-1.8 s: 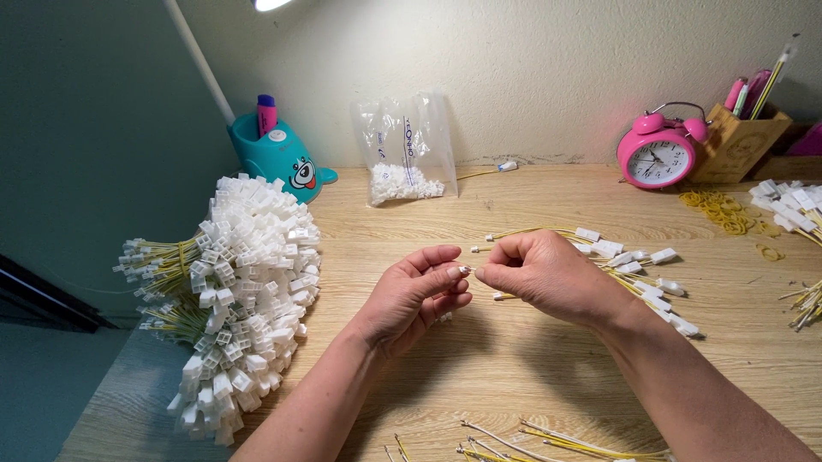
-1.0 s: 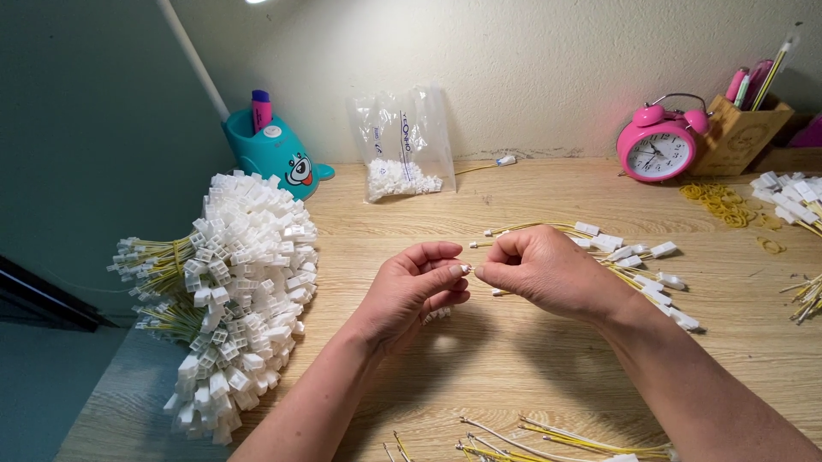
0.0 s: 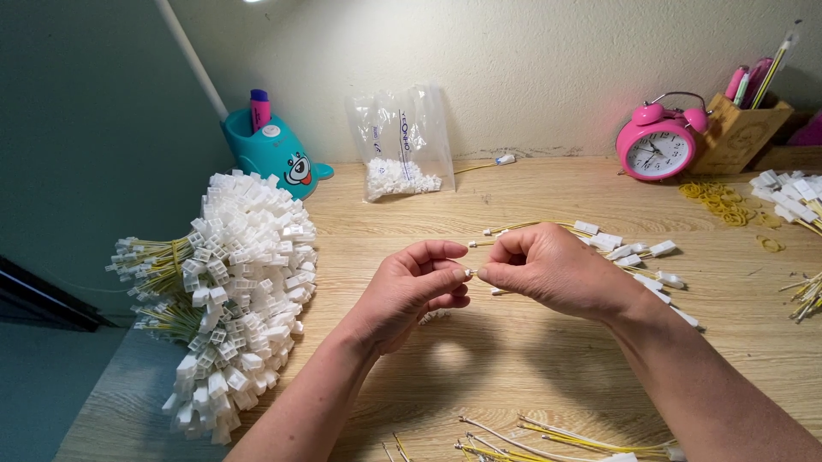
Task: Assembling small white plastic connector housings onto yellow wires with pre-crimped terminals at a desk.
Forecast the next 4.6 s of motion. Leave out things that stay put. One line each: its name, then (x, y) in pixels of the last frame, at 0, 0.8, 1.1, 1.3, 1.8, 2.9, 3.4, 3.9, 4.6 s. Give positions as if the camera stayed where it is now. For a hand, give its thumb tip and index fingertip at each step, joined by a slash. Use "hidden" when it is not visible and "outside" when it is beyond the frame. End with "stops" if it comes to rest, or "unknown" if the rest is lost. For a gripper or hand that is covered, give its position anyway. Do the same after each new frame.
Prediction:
small white connector housing: (469, 273) (468, 268) (466, 265) (467, 267) (466, 266) (469, 271) (466, 265) (466, 270) (454, 263)
left hand: (466, 273)/(463, 254) (464, 267)/(461, 250) (460, 264)/(457, 247) (461, 265)/(458, 248) (458, 267)/(459, 248) (462, 270)/(459, 251) (459, 264)/(455, 243) (461, 265)/(456, 246) (447, 260)/(444, 240)

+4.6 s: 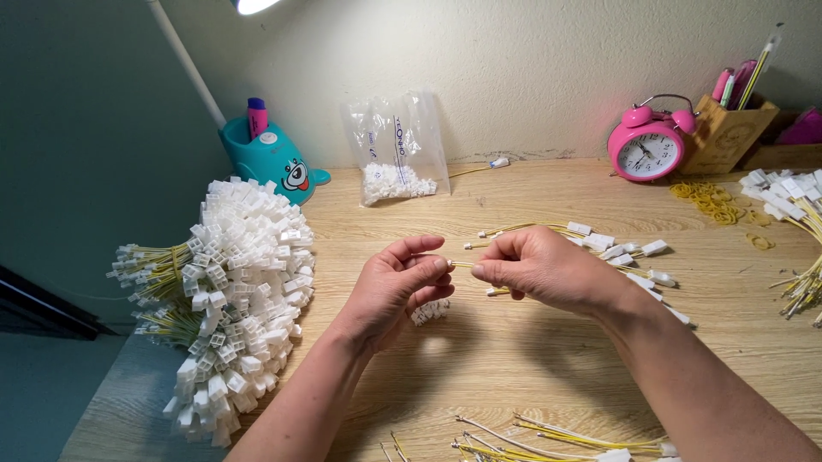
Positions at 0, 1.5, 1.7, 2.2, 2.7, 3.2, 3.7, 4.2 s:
yellow and white wire lead with plug: (465, 264) (513, 299) (525, 305) (538, 301) (571, 319) (565, 324) (565, 324) hidden
small white connector housing: (450, 264) (443, 290) (449, 297) (466, 291) (491, 298) (491, 298) (491, 298) hidden
yellow and white wire lead with plug: hidden hidden hidden hidden hidden (585, 434) (571, 342) (513, 301)
left hand: (443, 261)/(440, 242) (438, 289)/(443, 270) (444, 298)/(449, 279) (458, 291)/(462, 276) (482, 398)/(482, 376) outside (472, 329)/(477, 304) (475, 285)/(484, 288)
right hand: (474, 276)/(479, 281) (562, 277)/(571, 312) (572, 284)/(586, 318) (590, 279)/(600, 309) (650, 339)/(641, 327) (653, 444)/(636, 428) (639, 351)/(630, 352) (528, 315)/(525, 300)

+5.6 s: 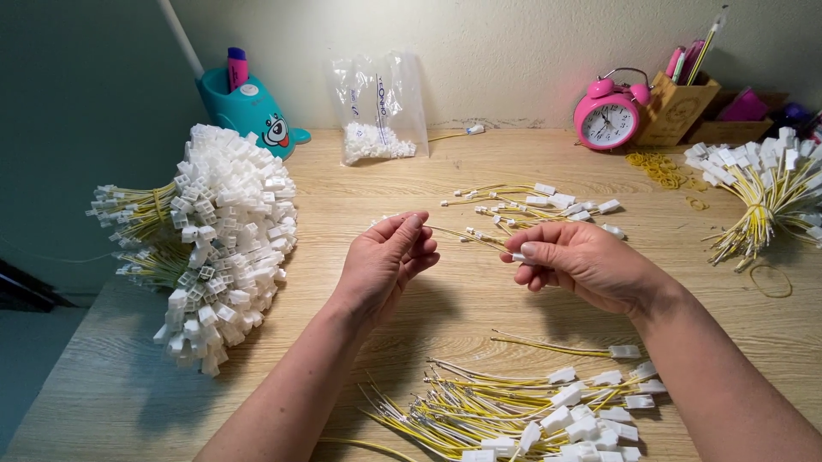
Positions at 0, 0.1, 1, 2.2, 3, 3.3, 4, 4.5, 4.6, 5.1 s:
yellow and white wire lead with plug: (467, 239) (469, 239) (443, 238) (474, 251) (453, 239) (454, 242) (450, 247) (449, 247) (450, 246) (455, 240)
left hand: (418, 216)/(426, 214) (418, 215)/(425, 215) (472, 242)/(472, 253) (426, 227)/(434, 234) (441, 240)/(438, 236) (436, 231)/(438, 236) (441, 241)/(439, 245) stops
right hand: (520, 250)/(507, 246) (515, 262)/(507, 246) (487, 254)/(482, 254) (518, 258)/(514, 258) (459, 240)/(466, 250) (459, 244)/(469, 256) (459, 250)/(464, 254) (453, 254)/(458, 245) (455, 252)/(460, 247) (465, 243)/(466, 244)

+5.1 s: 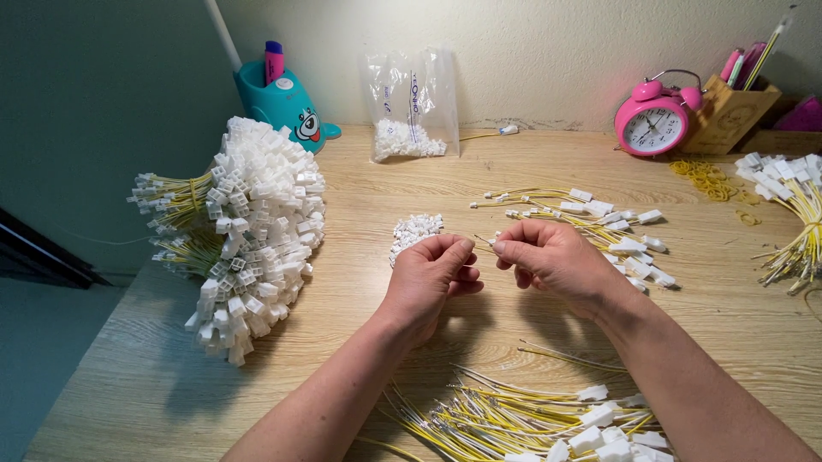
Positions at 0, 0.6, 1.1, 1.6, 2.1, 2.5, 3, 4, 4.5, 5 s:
left hand: (472, 241)/(472, 245) (472, 242)/(474, 245) (471, 246)/(474, 245) (471, 243)/(472, 239) (482, 247)/(477, 249) (488, 249)/(481, 256) (486, 250)/(482, 255) (481, 250)/(479, 253) stops
right hand: (496, 247)/(496, 249) (495, 249)/(493, 256) (492, 254)/(494, 264) (492, 251)/(495, 258) (493, 249)/(496, 255) (489, 255)/(493, 260) (492, 253)/(494, 262) (487, 256)/(488, 260) stops

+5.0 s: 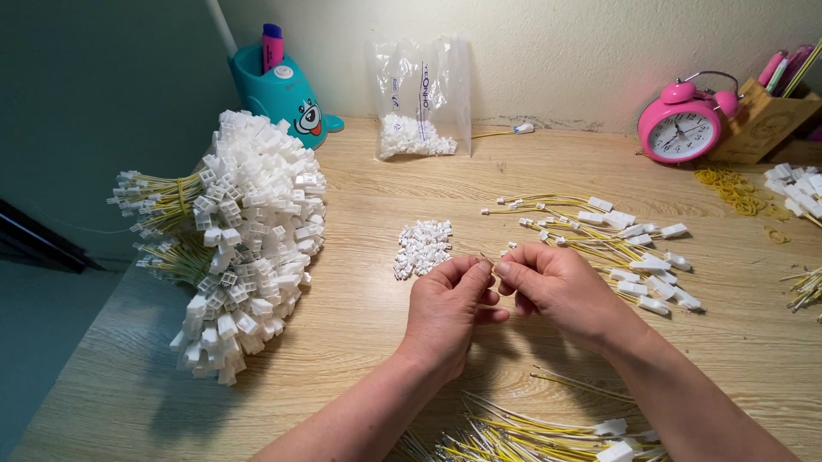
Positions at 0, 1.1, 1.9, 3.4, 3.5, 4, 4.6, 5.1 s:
left hand: (488, 263)/(490, 268) (490, 261)/(487, 271) (498, 264)/(495, 271) (488, 262)/(483, 257) (458, 235)/(450, 226) (449, 266)/(454, 258) (458, 264)/(458, 270) (473, 271)/(467, 258)
right hand: (501, 267)/(496, 277) (504, 261)/(498, 269) (504, 262)/(502, 271) (501, 272)/(505, 277) (505, 274)/(508, 275) (506, 277)/(507, 280) (509, 276)/(508, 278) (517, 285)/(518, 291)

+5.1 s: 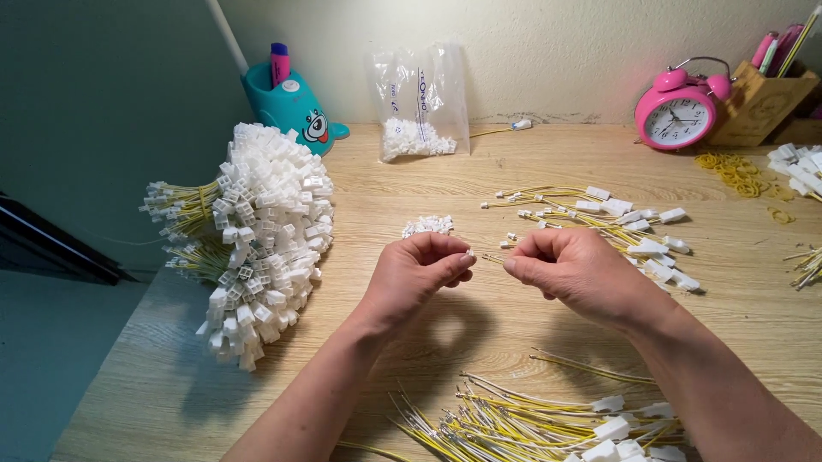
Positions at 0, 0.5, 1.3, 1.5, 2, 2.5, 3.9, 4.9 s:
yellow and white wire lead with plug: (497, 261) (500, 265) (499, 269) (499, 268) (500, 272) stops
small white connector housing: (470, 254) (479, 261) (482, 266) (482, 267) (484, 271) (482, 274) (484, 277) (489, 276)
left hand: (471, 260)/(466, 248) (475, 263)/(477, 255) (474, 266)/(476, 257) (476, 267)/(477, 259) (479, 270)/(478, 260) (480, 274)/(479, 261) (483, 276)/(479, 254) (485, 272)/(486, 278)
right hand: (513, 271)/(515, 277) (513, 273)/(517, 280) (514, 277)/(519, 286) (512, 276)/(519, 286) (513, 280)/(524, 291) stops

